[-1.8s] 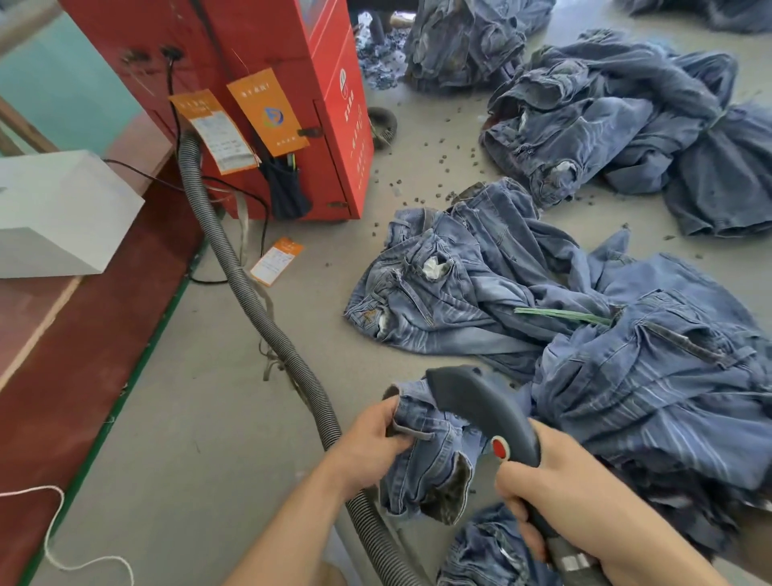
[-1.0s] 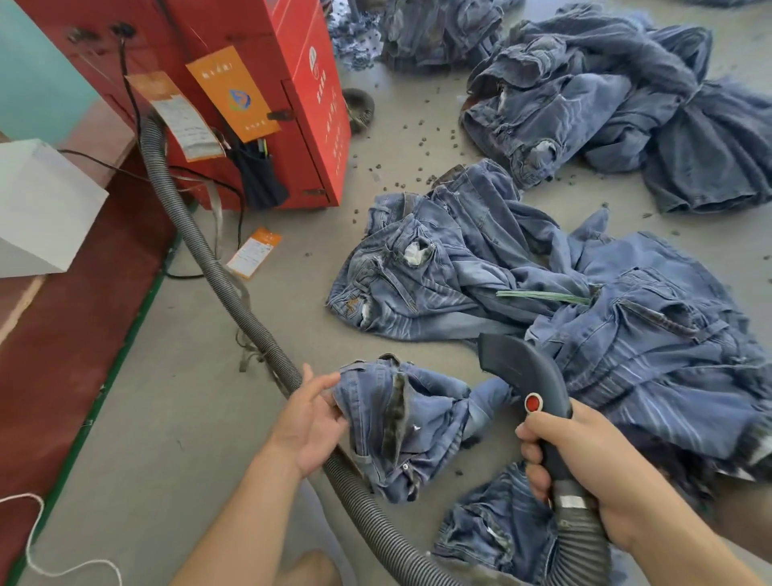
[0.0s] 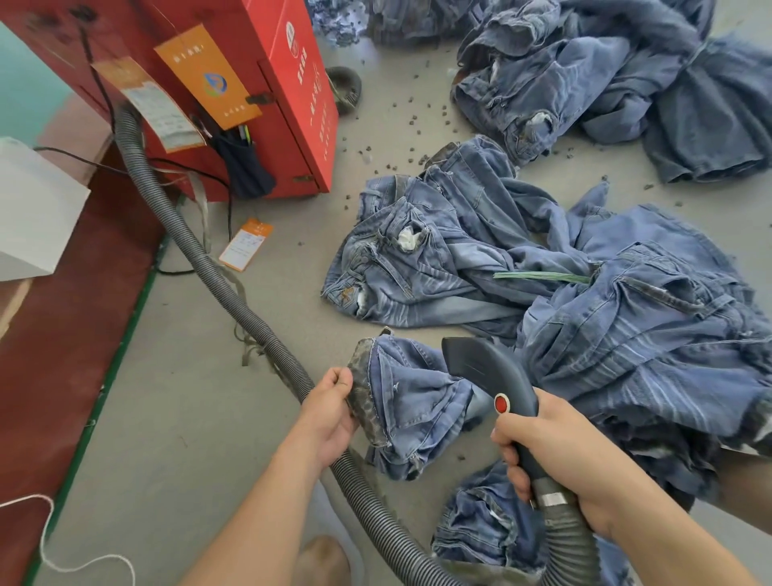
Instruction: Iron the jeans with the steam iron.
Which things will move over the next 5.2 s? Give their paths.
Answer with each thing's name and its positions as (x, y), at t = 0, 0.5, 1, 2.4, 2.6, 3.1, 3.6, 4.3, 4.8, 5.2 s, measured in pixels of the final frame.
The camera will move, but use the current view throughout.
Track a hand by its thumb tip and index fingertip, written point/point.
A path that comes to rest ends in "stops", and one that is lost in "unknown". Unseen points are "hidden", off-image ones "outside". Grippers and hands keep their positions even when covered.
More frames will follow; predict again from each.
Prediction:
black handheld steam iron with hose: (502, 378) (444, 424) (538, 377) (539, 358) (543, 361) (557, 341) (550, 360) (534, 386) (484, 385) (463, 408)
blue jeans with camouflage pocket flaps: (413, 401) (405, 406) (422, 422) (390, 385) (420, 408) (416, 343) (399, 370) (387, 373) (372, 376) (364, 378)
left hand: (350, 376)/(354, 383) (352, 367)/(370, 367) (402, 374)/(407, 396) (280, 337)/(313, 328) (436, 441)/(419, 441) (437, 376)/(400, 379) (338, 295)/(354, 327) (408, 431)/(402, 368) (361, 432)/(366, 395) (353, 410)/(342, 404)
right hand: (492, 434)/(500, 424) (460, 488)/(456, 470) (517, 427)/(528, 426) (507, 411)/(523, 408) (517, 416)/(535, 412) (535, 400)/(551, 395) (528, 416)/(540, 412) (511, 437)/(520, 431) (462, 423)/(466, 418) (445, 446)/(453, 458)

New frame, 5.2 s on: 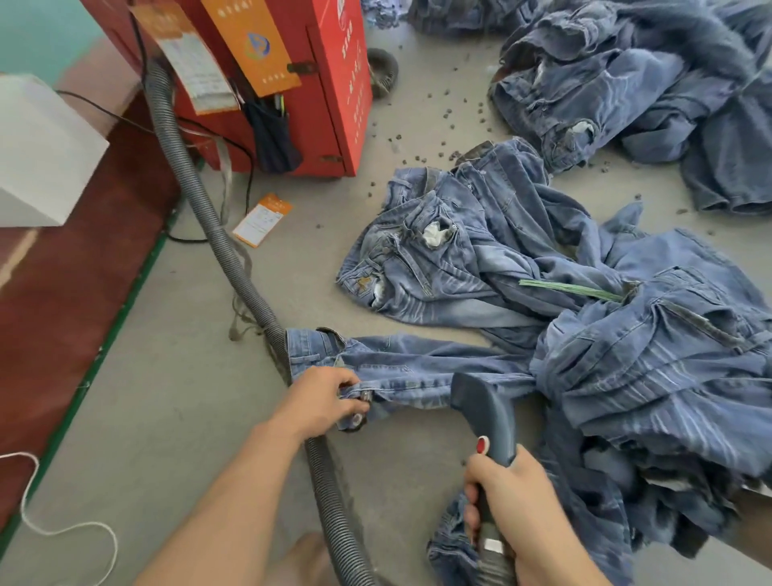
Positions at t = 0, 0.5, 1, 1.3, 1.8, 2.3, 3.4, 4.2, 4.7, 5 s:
black handheld steam iron with hose: (491, 417) (484, 407) (503, 386) (467, 420) (485, 408) (531, 391) (549, 379) (434, 329) (429, 335) (450, 314)
blue jeans with camouflage pocket flaps: (380, 372) (375, 385) (386, 413) (389, 424) (403, 407) (410, 375) (428, 381) (398, 380) (390, 385) (404, 385)
left hand: (366, 404)/(355, 397) (367, 413)/(341, 414) (402, 485)/(393, 483) (331, 413)/(292, 423) (366, 372)/(376, 360) (352, 391)/(352, 363) (364, 382)/(318, 356) (350, 384)/(341, 381) (340, 389)/(331, 387) (340, 393)/(332, 387)
right hand: (468, 455)/(477, 468) (455, 458)/(460, 457) (477, 439)/(485, 436) (449, 464)/(455, 467) (463, 462)/(474, 465) (505, 450)/(516, 448) (518, 442)/(536, 436) (441, 360)/(435, 361) (435, 371)/(431, 371) (447, 356)/(446, 355)

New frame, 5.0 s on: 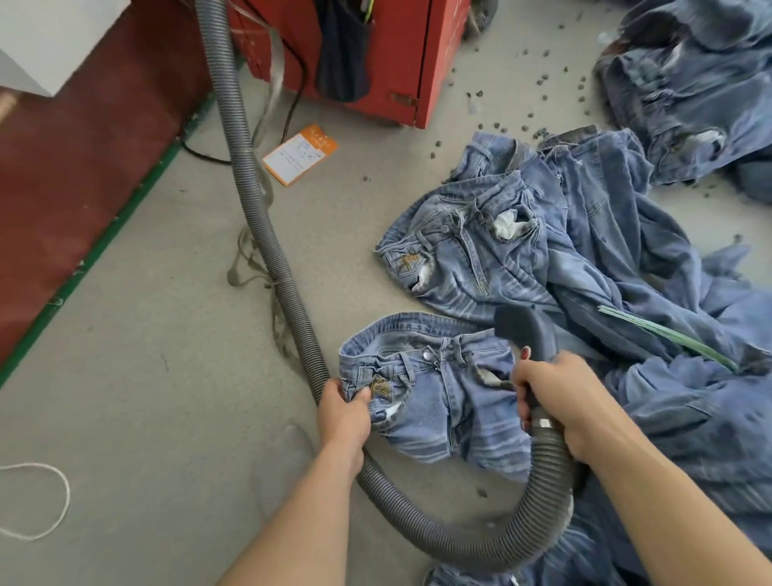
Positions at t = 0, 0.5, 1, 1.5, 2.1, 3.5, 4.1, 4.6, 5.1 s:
black handheld steam iron with hose: (534, 336) (502, 349) (471, 373) (447, 393) (463, 335) (551, 364) (606, 444) (647, 487) (692, 520)
blue jeans with camouflage pocket flaps: (440, 396) (427, 394) (418, 401) (430, 402) (422, 401) (425, 399) (444, 394) (504, 489) (514, 494)
left hand: (363, 387)/(355, 378) (363, 392)/(356, 378) (366, 405)/(367, 385) (400, 382)/(405, 371) (397, 392)/(404, 379) (337, 406)/(335, 393) (391, 364)/(402, 357) (442, 579)/(473, 579) (462, 477)/(413, 442)
right hand: (517, 385)/(518, 385) (488, 405)/(495, 407) (464, 436)/(472, 436) (448, 465)/(453, 454) (450, 389)/(455, 386) (511, 419)/(522, 417) (564, 514)/(583, 513) (597, 556)/(620, 564) (626, 583)/(651, 583)

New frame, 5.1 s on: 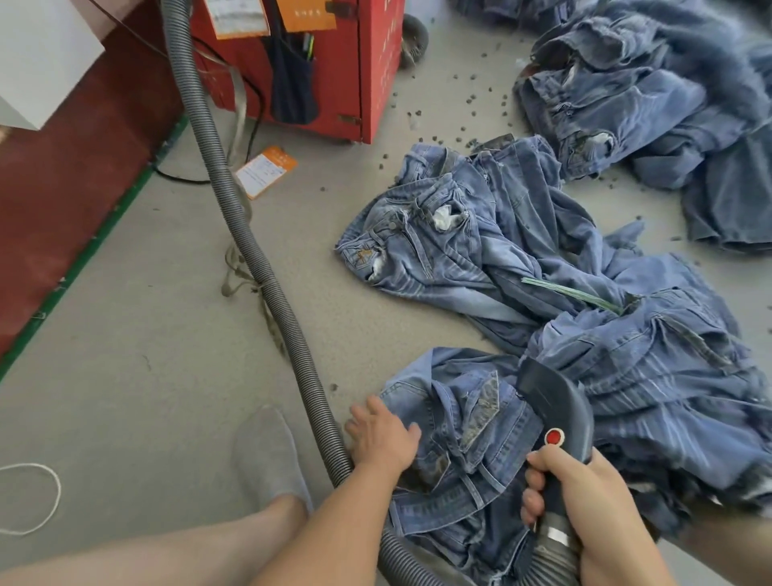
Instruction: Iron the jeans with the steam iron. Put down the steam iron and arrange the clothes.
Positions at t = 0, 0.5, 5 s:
black handheld steam iron with hose: (563, 407) (561, 392) hidden
blue jeans with camouflage pocket flaps: (458, 435) (438, 406) hidden
left hand: (415, 425)/(373, 404) (365, 360)/(375, 370) unknown

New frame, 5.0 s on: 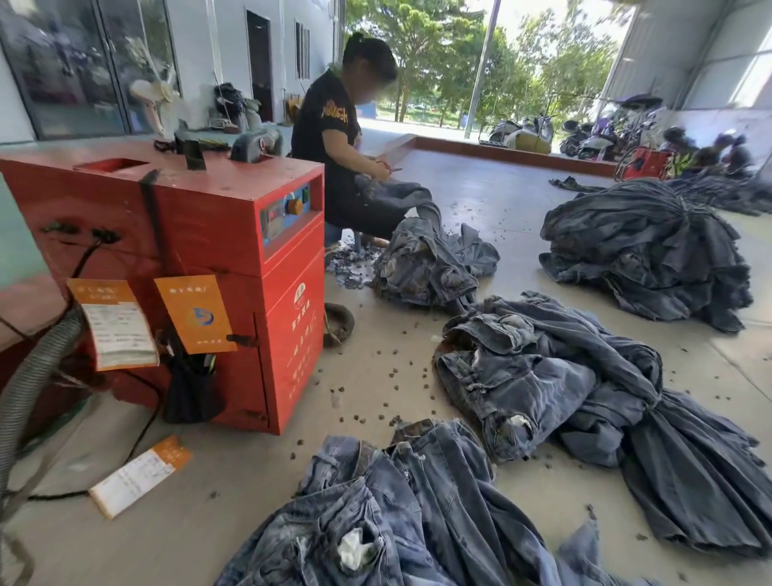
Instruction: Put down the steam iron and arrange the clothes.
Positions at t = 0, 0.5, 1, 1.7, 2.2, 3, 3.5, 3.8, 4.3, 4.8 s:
blue jeans with camouflage pocket flaps: (332, 556) hidden hidden outside outside outside outside outside outside outside

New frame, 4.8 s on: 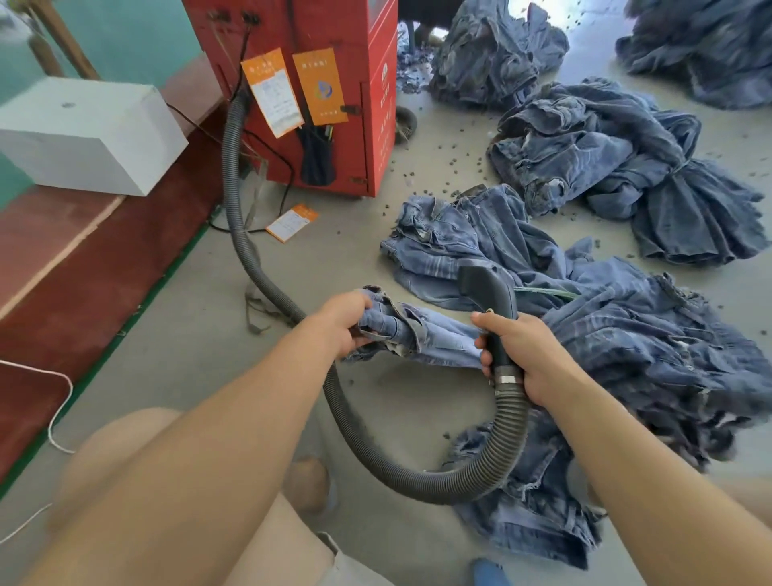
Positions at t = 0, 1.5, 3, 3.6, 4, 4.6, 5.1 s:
black handheld steam iron with hose: (493, 294) (468, 337) (517, 327) (522, 318) (485, 324) (463, 337) (498, 295)
blue jeans with camouflage pocket flaps: (413, 332) (435, 380) (438, 353) (441, 347) (428, 350) (430, 332) (434, 342)
left hand: (370, 311)/(377, 305) (416, 330)/(433, 347) (395, 305)/(415, 322) (409, 305)/(434, 322) (399, 311)/(426, 324) (404, 300)/(435, 314) (412, 319)/(426, 319)
right hand: (468, 315)/(479, 322) (455, 375)/(472, 369) (509, 348)/(517, 353) (514, 344)/(522, 355) (484, 353)/(488, 357) (465, 362)/(473, 367) (491, 323)/(496, 330)

